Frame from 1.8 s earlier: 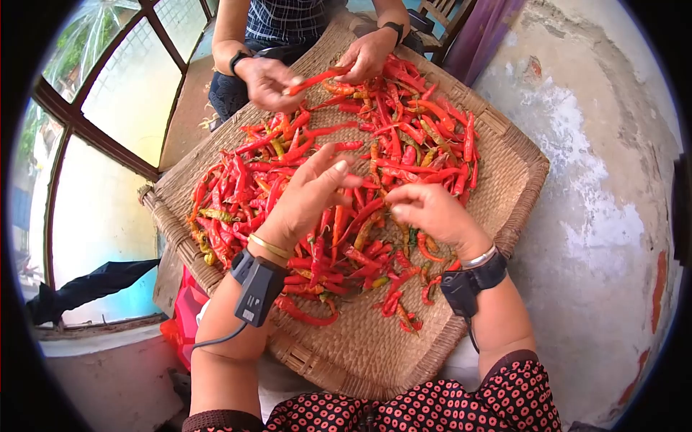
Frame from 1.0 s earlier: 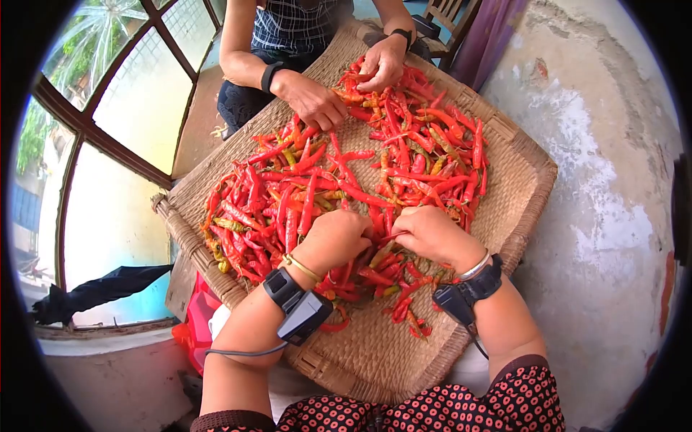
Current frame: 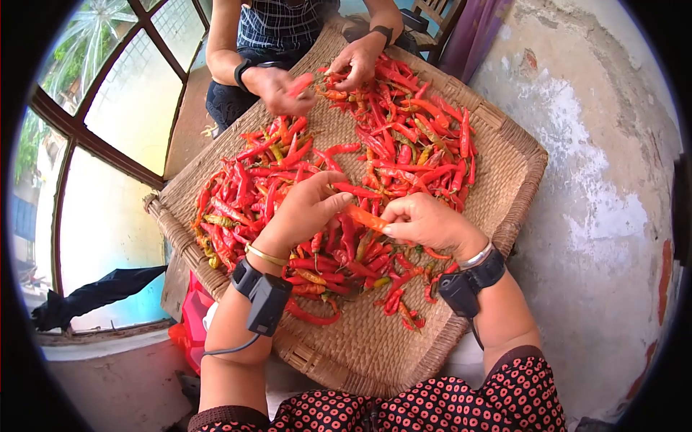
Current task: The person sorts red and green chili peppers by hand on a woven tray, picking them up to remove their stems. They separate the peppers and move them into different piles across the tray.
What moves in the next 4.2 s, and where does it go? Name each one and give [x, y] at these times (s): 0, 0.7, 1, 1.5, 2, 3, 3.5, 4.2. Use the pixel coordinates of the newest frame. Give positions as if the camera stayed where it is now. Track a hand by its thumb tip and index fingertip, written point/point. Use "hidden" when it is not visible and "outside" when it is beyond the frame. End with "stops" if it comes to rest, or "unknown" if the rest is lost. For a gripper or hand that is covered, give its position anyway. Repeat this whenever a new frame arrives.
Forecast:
straight orange chili pepper: [365, 218] [338, 142] stops
curved orange chili pepper: [370, 229] [370, 229] [370, 229] [370, 229] [396, 211] [359, 163] stops
long red chili pepper: [359, 191] [359, 191] [359, 191] [359, 191] [359, 191] [359, 191] [383, 195] [459, 117]
left hand: [347, 197]/[345, 190] [353, 226]/[346, 213] [371, 229]/[368, 223] [369, 242]/[357, 235] [343, 217]/[336, 211] [340, 201]/[343, 182] [361, 206]/[360, 182] [366, 232]/[351, 217]
right hand: [384, 233]/[383, 233] [374, 219]/[370, 201] [375, 217]/[370, 208] [387, 218]/[386, 204] [417, 221]/[421, 215] [399, 178]/[395, 169] [389, 201]/[380, 197] [385, 218]/[382, 203]

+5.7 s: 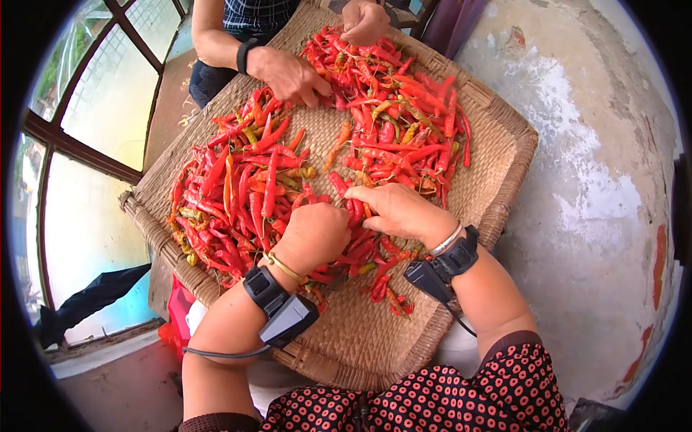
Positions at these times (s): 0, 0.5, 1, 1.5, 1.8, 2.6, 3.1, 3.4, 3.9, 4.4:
thick red chili pepper: [341, 186] [328, 174] [321, 134] [321, 134] [321, 134] hidden hidden hidden hidden hidden
long pointed red chili pepper: hidden hidden hidden hidden hidden hidden [322, 177] [329, 182] [307, 156] [337, 178]
glossy red chili pepper: hidden hidden hidden hidden hidden hidden [363, 170] [352, 189] [361, 128] [351, 129]
left hand: [346, 234]/[334, 229] [310, 160]/[313, 158] [347, 188]/[342, 168] [288, 186]/[279, 164] [281, 191]/[275, 168] [292, 162]/[291, 155] [316, 175]/[318, 160] [324, 189]/[328, 169] [302, 157]/[305, 138] [352, 194]/[342, 163]
right hand: [367, 220]/[353, 194] [370, 212]/[366, 194] [369, 212]/[362, 207] [372, 174]/[366, 156] [359, 235]/[352, 219] [384, 173]/[377, 172] [372, 176]/[372, 154] [368, 208]/[375, 194] [376, 143]/[374, 128] [347, 215]/[351, 217]

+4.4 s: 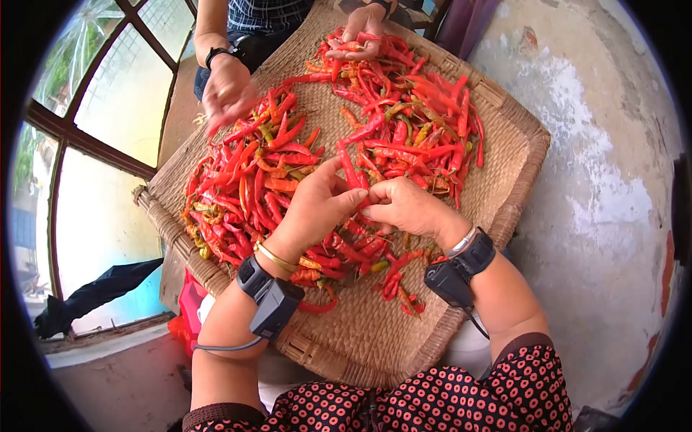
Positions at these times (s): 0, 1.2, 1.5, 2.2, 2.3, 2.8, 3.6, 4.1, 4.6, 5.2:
long pointed red chili pepper: [351, 175] [340, 129] [340, 129] hidden hidden hidden hidden hidden hidden hidden
left hand: [366, 192]/[356, 161] [342, 224]/[336, 206] [350, 224]/[353, 204] [352, 219]/[349, 207] [352, 219]/[347, 210] [352, 219]/[347, 212] [329, 148]/[332, 152] [346, 223]/[329, 209] [350, 216]/[338, 209] [348, 210]/[343, 206]
right hand: [360, 213]/[364, 215] [380, 246]/[382, 239] [407, 218]/[406, 215] [400, 164]/[401, 152] [400, 183]/[406, 180] [416, 202]/[415, 198] [393, 208]/[393, 195] [384, 223]/[377, 209] [380, 242]/[369, 233] [387, 159]/[383, 143]

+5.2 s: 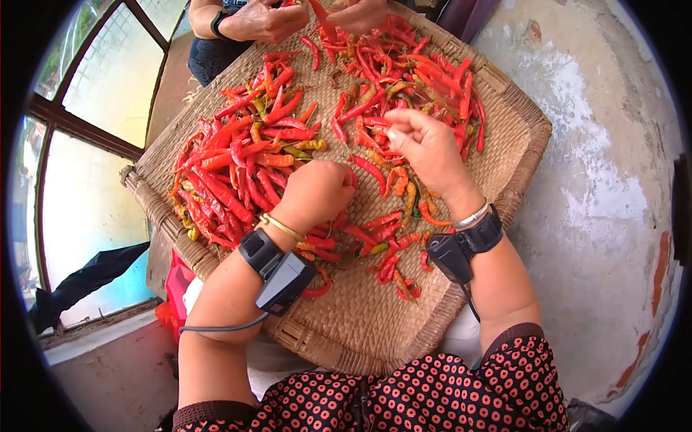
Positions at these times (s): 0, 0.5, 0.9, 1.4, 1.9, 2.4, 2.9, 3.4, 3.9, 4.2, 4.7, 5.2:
left hand: [345, 188]/[339, 185] [349, 164]/[347, 145] [339, 196]/[334, 179] [348, 185]/[347, 179] [352, 153]/[355, 151] [348, 169]/[347, 151] [332, 225]/[329, 214] [332, 199]/[330, 196] [325, 143]/[318, 120] [274, 146]/[263, 120] [281, 163]/[271, 157] [300, 179]/[293, 175]
right hand: [390, 136]/[385, 119] [393, 216]/[392, 201] [397, 211]/[396, 210] [378, 150]/[374, 135] [388, 170]/[388, 173] [390, 185]/[382, 183] [384, 177]/[379, 170] [381, 243]/[377, 234] [378, 247]/[371, 234] [377, 238]/[375, 226] [412, 145]/[412, 116] [388, 251]/[382, 237]

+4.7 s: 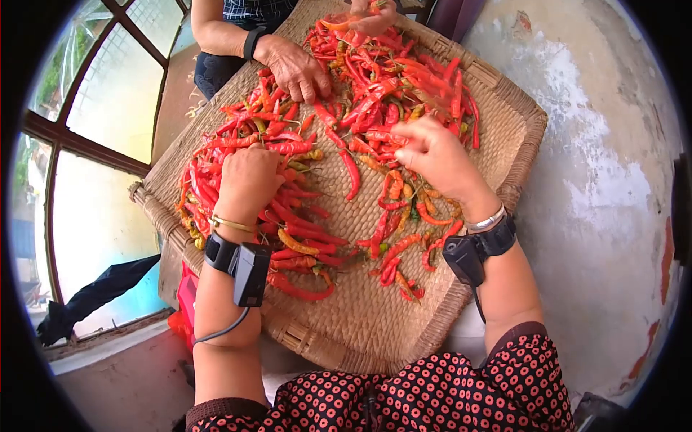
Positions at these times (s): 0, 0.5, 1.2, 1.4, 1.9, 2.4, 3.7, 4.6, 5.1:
left hand: [279, 173]/[269, 168] [298, 187]/[291, 184] [356, 228]/[345, 227] [354, 228]/[346, 224] [367, 225]/[359, 211] [337, 227]/[332, 217] [300, 161]/[290, 146] [354, 196]/[352, 189] [324, 177]/[317, 167]
right hand: [401, 147]/[400, 120] [387, 253]/[381, 239] [393, 226]/[392, 212] [379, 229]/[379, 212] [373, 221]/[376, 213] [401, 148]/[403, 131] [458, 98]/[471, 82] [359, 192]/[353, 169] [406, 133]/[398, 128]

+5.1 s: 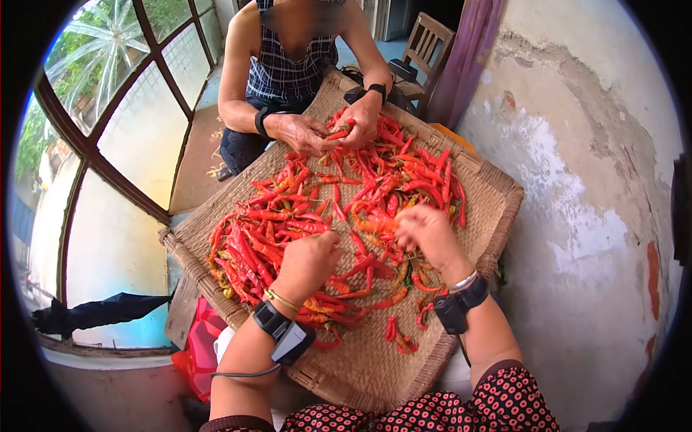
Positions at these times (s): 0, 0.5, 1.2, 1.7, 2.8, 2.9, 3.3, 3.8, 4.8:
slender red chili pepper: hidden hidden [356, 244] [371, 244] hidden hidden hidden hidden hidden
small red chili pepper: hidden hidden hidden hidden hidden hidden [365, 260] [369, 260] [379, 227]
left hand: [340, 252]/[335, 244] [302, 243]/[294, 227] [343, 250]/[346, 238] [352, 265]/[356, 244] [353, 263]/[339, 256] [345, 267]/[333, 262] [362, 293]/[356, 274] [362, 277]/[358, 273] [341, 274]/[334, 267]
right hand: [403, 220]/[397, 216] [396, 225]/[390, 219] [371, 250]/[370, 236] [388, 235]/[384, 230] [380, 239]/[377, 233] [397, 209]/[393, 193] [369, 265]/[364, 253] [372, 268]/[366, 255] [381, 243]/[378, 239]

